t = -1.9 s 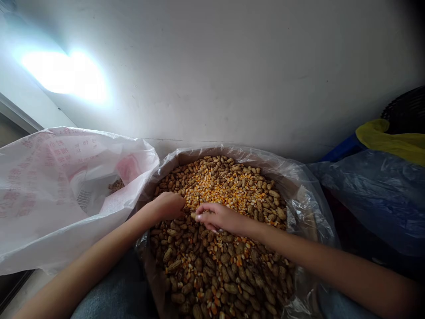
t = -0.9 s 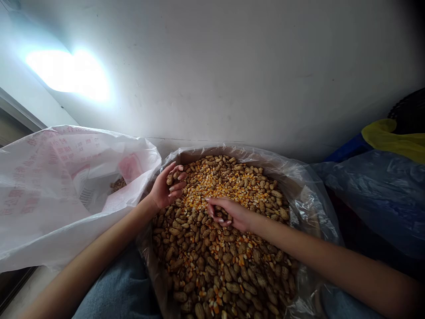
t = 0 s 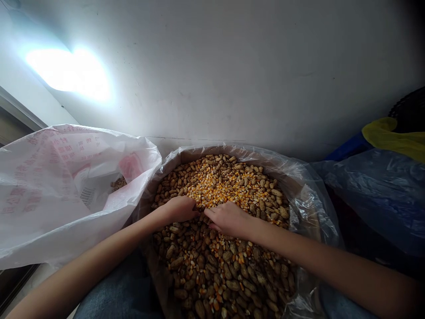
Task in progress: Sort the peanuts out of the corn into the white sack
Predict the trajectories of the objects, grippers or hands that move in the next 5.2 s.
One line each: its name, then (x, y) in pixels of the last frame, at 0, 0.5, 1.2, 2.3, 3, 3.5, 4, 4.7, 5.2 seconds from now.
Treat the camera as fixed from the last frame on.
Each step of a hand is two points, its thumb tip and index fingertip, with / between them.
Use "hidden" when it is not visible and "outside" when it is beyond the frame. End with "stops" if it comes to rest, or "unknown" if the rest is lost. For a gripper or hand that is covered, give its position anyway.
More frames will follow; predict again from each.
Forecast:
handful of peanuts: (185, 197) (180, 193) (188, 198) (146, 165) hidden hidden hidden hidden hidden
handful of peanuts: (223, 208) (224, 207) (217, 209) (216, 206) (112, 146) hidden hidden hidden hidden
handful of peanuts: hidden hidden hidden hidden hidden hidden hidden (184, 202) (177, 222)
left hand: (199, 213)/(193, 214) (192, 185)/(191, 192) (199, 204)/(193, 207) (158, 167)/(150, 173) (214, 219)/(207, 216) (194, 209)/(191, 205) (189, 223)/(188, 219) (191, 195)/(194, 195) (180, 233)/(183, 227)
right hand: (211, 225)/(210, 218) (214, 198)/(214, 204) (208, 215)/(210, 215) (205, 210)/(205, 211) (99, 127)/(105, 136) (209, 206)/(205, 207) (215, 240)/(210, 230) (209, 214)/(209, 217) (209, 236)/(207, 233)

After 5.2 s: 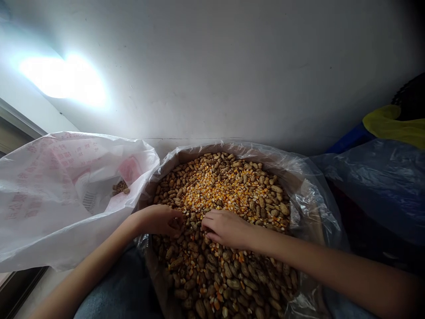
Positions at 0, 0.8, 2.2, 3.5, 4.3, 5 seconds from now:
handful of peanuts: (176, 222) hidden (175, 218) (166, 190) (168, 196) (170, 201)
left hand: (178, 234)/(182, 227) (170, 232)/(174, 227) (181, 227)/(185, 218) (170, 184)/(171, 190) (185, 219)/(182, 218) (177, 194)/(179, 198)
right hand: (208, 236)/(206, 233) (194, 260)/(193, 244) (203, 230)/(202, 223) (212, 201)/(211, 206) (206, 226)/(203, 224) (210, 214)/(205, 212)

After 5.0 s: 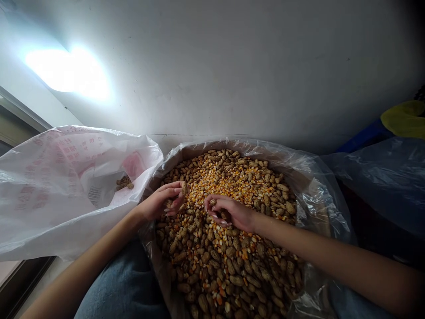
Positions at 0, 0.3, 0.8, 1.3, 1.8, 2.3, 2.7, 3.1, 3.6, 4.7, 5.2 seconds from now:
handful of peanuts: (174, 197) (171, 195) (169, 195) (171, 193) (173, 191) (176, 195) (182, 200) (189, 204) (176, 191) hidden hidden
handful of peanuts: (221, 212) (219, 215) (220, 213) (221, 211) (221, 209) (222, 201) (222, 209) (221, 213) (240, 189) hidden hidden
left hand: (182, 190)/(183, 194) (174, 188)/(183, 189) (176, 179)/(176, 192) (184, 210)/(184, 207) (179, 180)/(180, 189) (183, 183)/(184, 192) (195, 215)/(194, 212) (199, 206)/(196, 208) (179, 178)/(184, 183) (192, 220)/(193, 215) (196, 219)/(193, 215)
right hand: (214, 210)/(209, 209) (214, 213)/(208, 212) (201, 211)/(215, 225) (201, 233)/(199, 224) (206, 194)/(207, 202) (215, 189)/(215, 197) (216, 216)/(213, 214) (216, 222)/(214, 221) (230, 174)/(230, 182) (228, 216)/(227, 211) (228, 213)/(228, 208)

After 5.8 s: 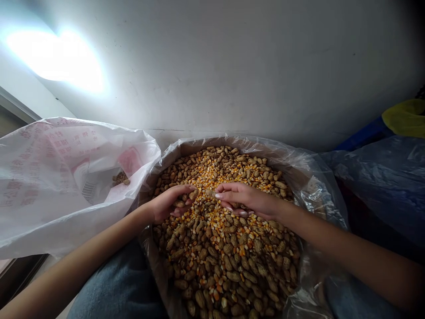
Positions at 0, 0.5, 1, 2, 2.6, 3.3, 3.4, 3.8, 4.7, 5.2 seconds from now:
handful of peanuts: (183, 199) (163, 180) (95, 178) hidden hidden hidden hidden hidden hidden hidden
left hand: (194, 189)/(191, 198) (167, 169)/(166, 172) (88, 168)/(101, 166) (135, 168)/(139, 169) (195, 178)/(192, 164) (209, 170)/(215, 175) (204, 166)/(211, 175) (211, 180)/(211, 171) (213, 177)/(218, 176) (221, 187)/(223, 180)
right hand: (219, 197)/(219, 201) (221, 191)/(219, 194) (218, 192)/(216, 195) (134, 158)/(134, 166) (235, 189)/(229, 178) (219, 164)/(214, 167) (219, 170)/(213, 175) (222, 179)/(216, 177) (242, 174)/(231, 171) (235, 187)/(231, 183)

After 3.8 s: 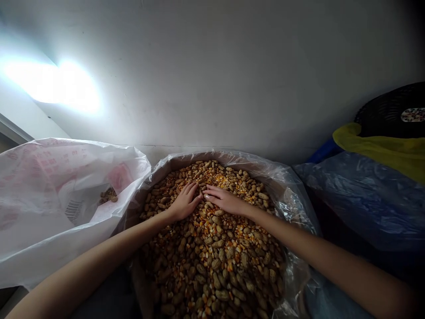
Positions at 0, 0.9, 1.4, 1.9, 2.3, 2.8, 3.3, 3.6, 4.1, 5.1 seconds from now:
handful of peanuts: hidden hidden hidden (183, 183) (194, 193) (193, 198) (183, 193) (182, 191) (180, 188) (197, 213)
handful of peanuts: hidden hidden (224, 196) (232, 190) (225, 194) (226, 201) (229, 195) (225, 203) (232, 189) (219, 213)
left hand: (199, 195)/(199, 185) (200, 192)/(205, 190) (208, 202)/(211, 195) (185, 177)/(190, 181) (200, 196)/(196, 198) (201, 196)/(200, 200) (191, 179)/(190, 188) (201, 203)/(200, 198) (187, 178)/(184, 184) (205, 216)/(203, 214)
right hand: (209, 194)/(204, 191) (226, 189)/(217, 185) (222, 201)/(218, 196) (228, 183)/(225, 183) (216, 196)/(221, 200) (216, 194)/(216, 199) (222, 185)/(222, 192) (220, 212)/(217, 209) (227, 182)/(227, 190) (217, 221)/(218, 220)

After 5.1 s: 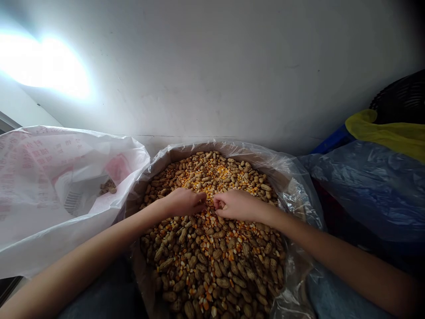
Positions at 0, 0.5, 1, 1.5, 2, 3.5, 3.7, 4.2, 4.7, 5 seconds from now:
handful of peanuts: (199, 204) (183, 179) (189, 185) hidden hidden (197, 184) (186, 183) (179, 183) (179, 187) (178, 189)
handful of peanuts: (221, 204) (222, 202) (234, 190) (230, 189) (229, 185) (221, 182) (234, 181) (239, 178) (235, 187) (235, 185)
left hand: (206, 207)/(204, 204) (188, 172)/(190, 173) (199, 185)/(193, 190) (201, 196)/(189, 200) (202, 198)/(192, 201) (203, 186)/(199, 184) (194, 172)/(195, 179) (189, 174)/(186, 183) (181, 197)/(182, 194) (185, 194)/(183, 194)
right hand: (218, 211)/(219, 210) (218, 211)/(218, 209) (228, 181)/(225, 185) (224, 192)/(227, 192) (220, 187)/(221, 189) (216, 183)/(216, 181) (225, 171)/(225, 175) (232, 165)/(235, 174) (229, 192)/(233, 192) (225, 190)/(230, 193)

